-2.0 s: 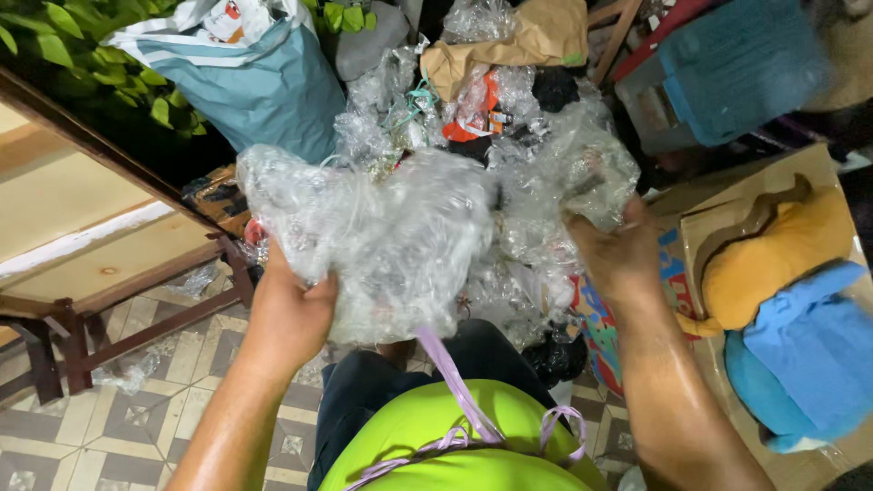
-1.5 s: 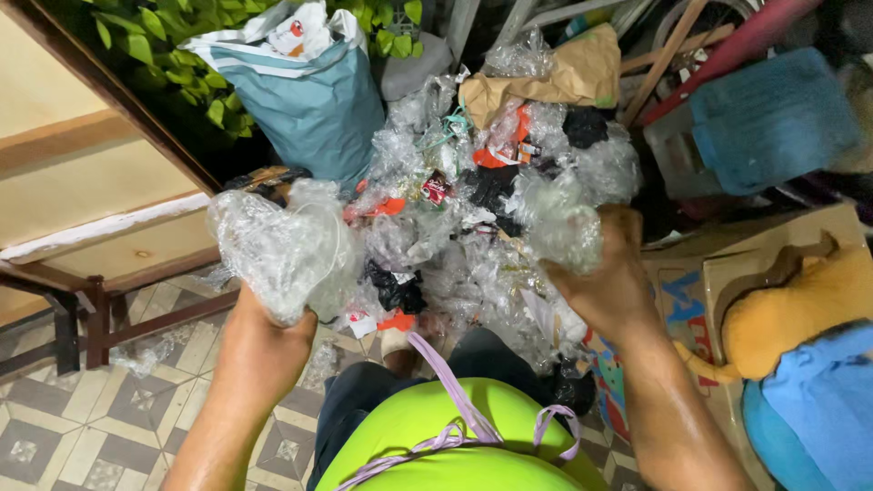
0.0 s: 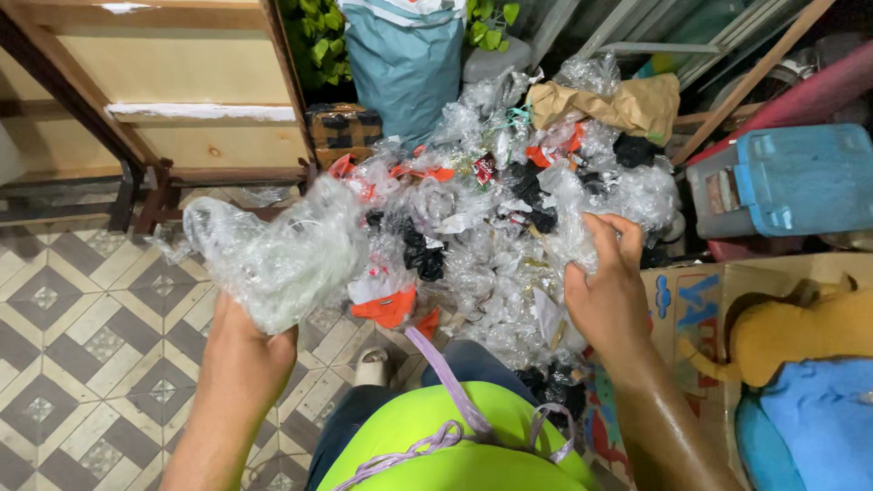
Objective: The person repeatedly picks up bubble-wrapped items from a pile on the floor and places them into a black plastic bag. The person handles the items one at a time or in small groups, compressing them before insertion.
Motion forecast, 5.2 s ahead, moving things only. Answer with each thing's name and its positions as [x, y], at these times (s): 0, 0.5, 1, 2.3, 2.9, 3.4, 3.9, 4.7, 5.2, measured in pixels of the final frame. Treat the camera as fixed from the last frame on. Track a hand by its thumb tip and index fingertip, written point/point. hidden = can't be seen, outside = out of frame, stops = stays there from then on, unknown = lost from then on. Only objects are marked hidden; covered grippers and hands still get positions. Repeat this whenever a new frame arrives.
large bundle of clear bubble wrap: [277, 252] [226, 290] [189, 310] [223, 374] [111, 403] outside outside outside outside
small piece of clear bubble wrap: [570, 221] [497, 264] [439, 258] [417, 232] [308, 250] [133, 286] [8, 229] outside outside
left hand: [287, 314]/[289, 268] [225, 365]/[199, 314] [201, 397]/[165, 335] [265, 450]/[219, 398] [110, 490]/[95, 451] outside outside outside outside
right hand: [577, 268]/[586, 216] [505, 302]/[508, 249] [447, 308]/[441, 247] [446, 273]/[419, 219] [326, 272]/[317, 227] [174, 308]/[136, 271] [59, 274]/[19, 217] [20, 147]/outside outside

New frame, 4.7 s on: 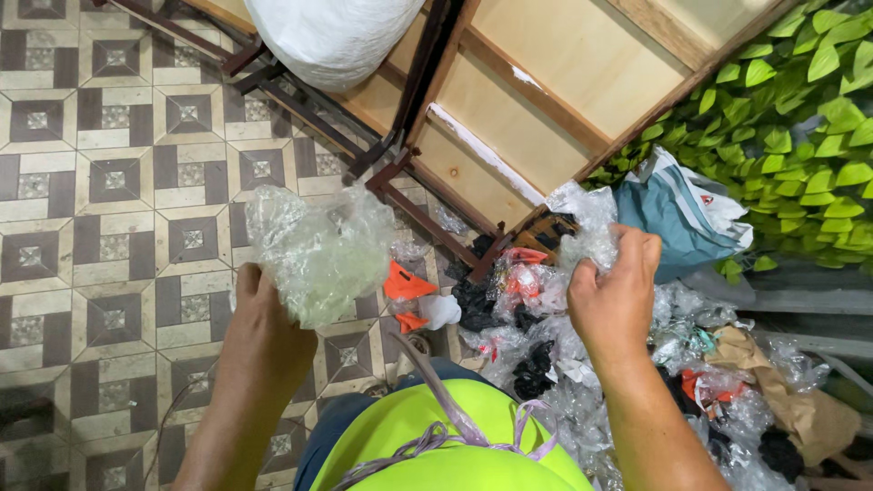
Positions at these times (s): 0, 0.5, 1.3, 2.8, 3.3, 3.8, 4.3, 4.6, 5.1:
large bundle of clear bubble wrap: [322, 250] [299, 207] [183, 77] outside outside outside outside outside outside
small piece of clear bubble wrap: [587, 229] [536, 183] [399, 89] outside outside outside outside outside outside
left hand: [304, 319]/[294, 262] [285, 267]/[278, 222] [161, 152]/[145, 82] outside outside outside outside outside outside
right hand: [591, 258]/[615, 222] [541, 218]/[556, 179] [399, 129]/[420, 93] outside outside outside outside outside outside

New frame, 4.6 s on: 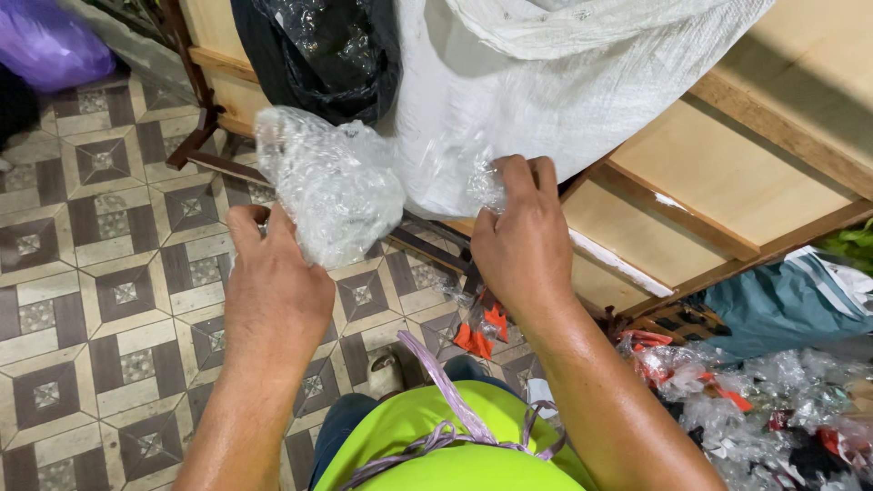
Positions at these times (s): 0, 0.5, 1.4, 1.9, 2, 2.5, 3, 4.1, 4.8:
large bundle of clear bubble wrap: [331, 185] [310, 173] [272, 129] [269, 21] outside outside outside outside outside
small piece of clear bubble wrap: [467, 169] [481, 130] [473, 90] [434, 52] [427, 38] outside outside outside outside
left hand: [308, 267]/[290, 208] [309, 265]/[276, 193] [283, 224]/[238, 150] [267, 147]/[242, 79] [272, 135]/[241, 62] [273, 82]/[233, 1] [230, 11]/outside [315, 49]/outside [307, 85]/[283, 74]
right hand: [493, 213]/[498, 164] [488, 208]/[499, 143] [476, 161]/[494, 98] [456, 82]/[467, 37] [450, 64]/[460, 16] [439, 23]/outside outside [343, 19]/outside [276, 49]/outside

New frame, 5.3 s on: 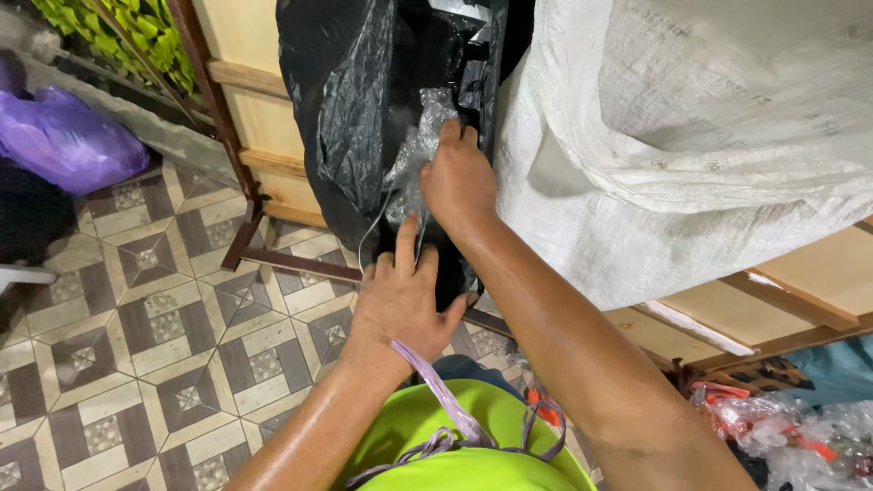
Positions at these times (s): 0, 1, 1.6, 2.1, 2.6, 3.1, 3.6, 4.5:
large bundle of clear bubble wrap: [409, 177] [414, 166] [435, 190] stops
small piece of clear bubble wrap: [434, 120] [423, 133] [451, 162] [466, 150] [466, 150] [466, 150] [466, 150] hidden
large black plastic bag: [389, 130] [389, 140] [408, 149] [425, 150] stops
left hand: [465, 303]/[424, 256] [444, 336]/[436, 338] [448, 345]/[439, 331] [380, 324]/[392, 262] [387, 324]/[374, 274] [458, 368]/[438, 307] [521, 388]/[519, 333] [627, 437]/[635, 386]
right hand: [430, 170]/[452, 132] [404, 199]/[418, 165] [467, 217]/[467, 214] [549, 307]/[588, 254] [583, 358]/[635, 319] [640, 444]/[701, 408] outside outside

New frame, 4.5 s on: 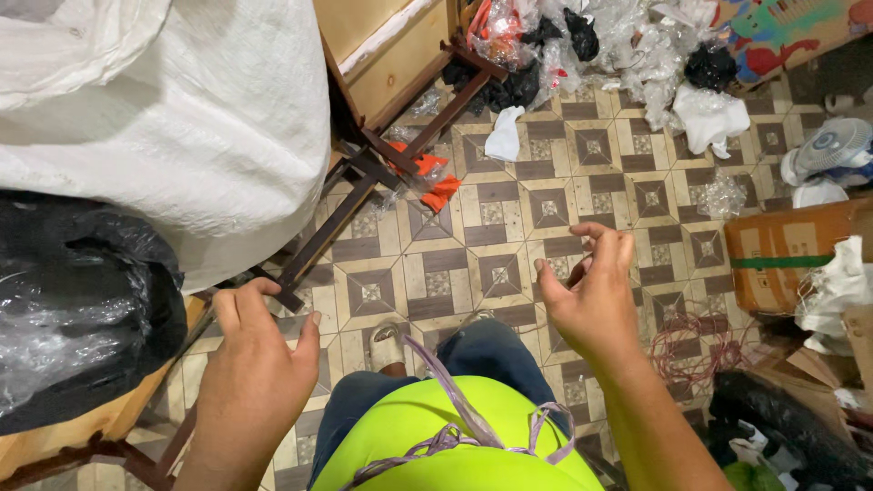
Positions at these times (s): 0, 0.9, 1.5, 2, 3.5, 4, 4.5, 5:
left hand: [316, 323]/[268, 292] [455, 170]/[422, 91] [585, 134]/[570, 63] [657, 95]/[646, 17] outside outside outside outside
right hand: [540, 264]/[577, 225] [628, 180]/[691, 122] [727, 149]/[783, 107] [771, 125]/[833, 72] [817, 22]/outside outside outside outside

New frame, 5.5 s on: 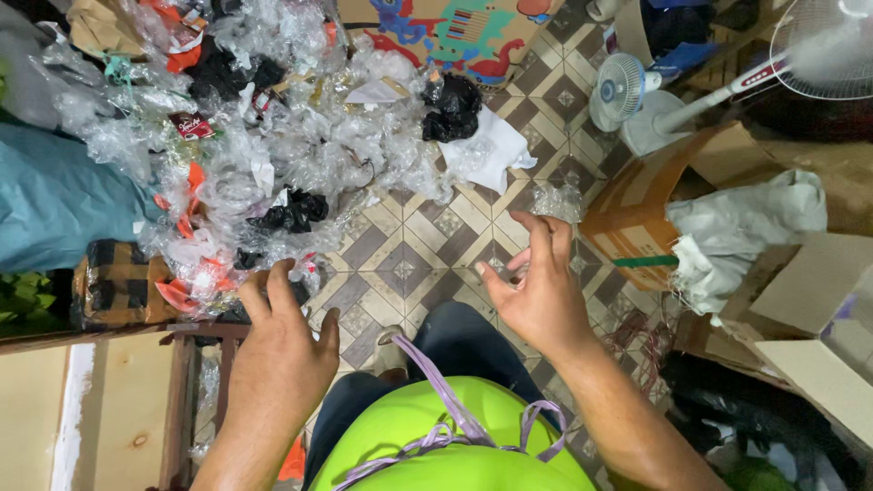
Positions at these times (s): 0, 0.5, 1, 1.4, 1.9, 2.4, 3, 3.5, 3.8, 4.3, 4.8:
left hand: [335, 318]/[282, 261] [358, 270]/[305, 230] [355, 263]/[294, 231] [312, 248]/[243, 223] [212, 185]/[157, 154] [238, 128]/[188, 99] [253, 117]/[231, 106] [268, 129]/[247, 116] [268, 131]/[254, 118] [271, 135]/[256, 114] [267, 140]/[261, 119]
right hand: [482, 271]/[515, 210] [484, 213]/[508, 154] [479, 180]/[494, 119] [412, 169]/[422, 97] [324, 115]/[329, 70] [334, 96]/[329, 49] [333, 97]/[324, 72] [355, 139]/[344, 126] [351, 134]/[337, 124] [315, 124]/[309, 116] [413, 98]/[423, 99]

